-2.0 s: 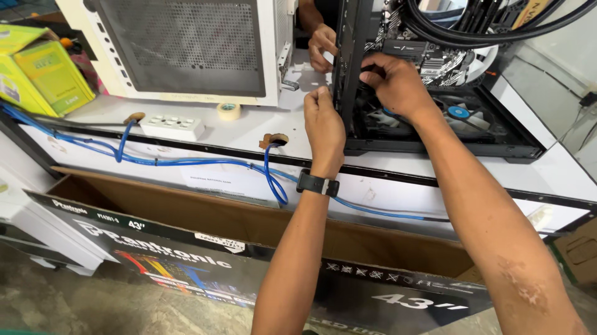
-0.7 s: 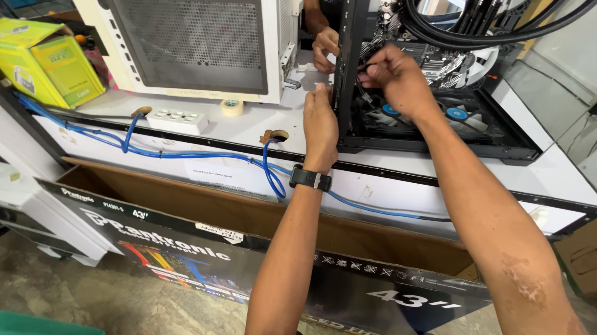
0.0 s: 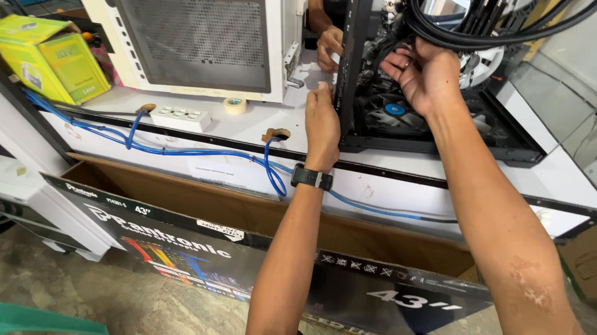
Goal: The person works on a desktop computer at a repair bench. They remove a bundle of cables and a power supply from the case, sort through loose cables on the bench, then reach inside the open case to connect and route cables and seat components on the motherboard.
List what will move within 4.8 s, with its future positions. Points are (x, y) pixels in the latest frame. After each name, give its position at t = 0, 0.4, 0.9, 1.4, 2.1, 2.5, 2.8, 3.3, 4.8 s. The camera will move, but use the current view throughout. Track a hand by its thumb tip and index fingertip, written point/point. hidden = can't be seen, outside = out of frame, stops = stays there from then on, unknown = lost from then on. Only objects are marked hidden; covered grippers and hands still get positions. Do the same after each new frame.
bunch of thin black cables: (394, 58) (430, 76) (423, 90) (411, 92) (428, 82) (433, 83) (442, 90) (442, 98) (433, 84)
left hand: (320, 83)/(336, 89) (323, 84)/(336, 94) (325, 83)/(337, 96) (324, 83)/(336, 96) (325, 82)/(337, 95) (326, 81)/(336, 94) (326, 81)/(336, 94) (328, 79)/(336, 92) (400, 86)/(416, 81)
right hand: (420, 36)/(407, 39) (450, 45)/(433, 48) (420, 101)/(422, 109) (406, 100)/(405, 88) (430, 92)/(430, 85) (440, 89)/(447, 83) (446, 98)/(451, 96) (446, 114)/(453, 103) (459, 86)/(454, 78)

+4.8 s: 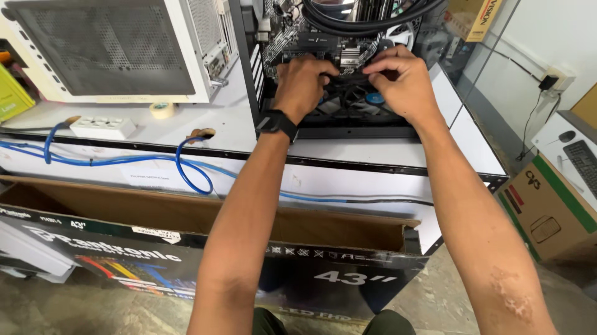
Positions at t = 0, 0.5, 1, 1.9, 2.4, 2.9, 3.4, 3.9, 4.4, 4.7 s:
bunch of thin black cables: (349, 78) (355, 71) (357, 75) (339, 85) (341, 76) (329, 70) (331, 73) (336, 69) (334, 66) (328, 68)
left hand: (321, 82)/(335, 77) (335, 83)/(349, 67) (325, 58)/(334, 50) (317, 69)/(320, 57) (320, 78)/(323, 63) (319, 75)/(324, 61) (324, 71)/(325, 66) (332, 77)/(331, 61) (312, 77)/(325, 62) (308, 71)/(315, 63)
right hand: (371, 78)/(364, 71) (370, 79)/(368, 63) (389, 57)/(381, 56) (358, 97)/(351, 92) (362, 78)/(357, 71) (335, 77)/(334, 65) (336, 77)/(336, 69) (343, 63)/(339, 62) (345, 71)/(339, 59) (343, 74)/(335, 66)

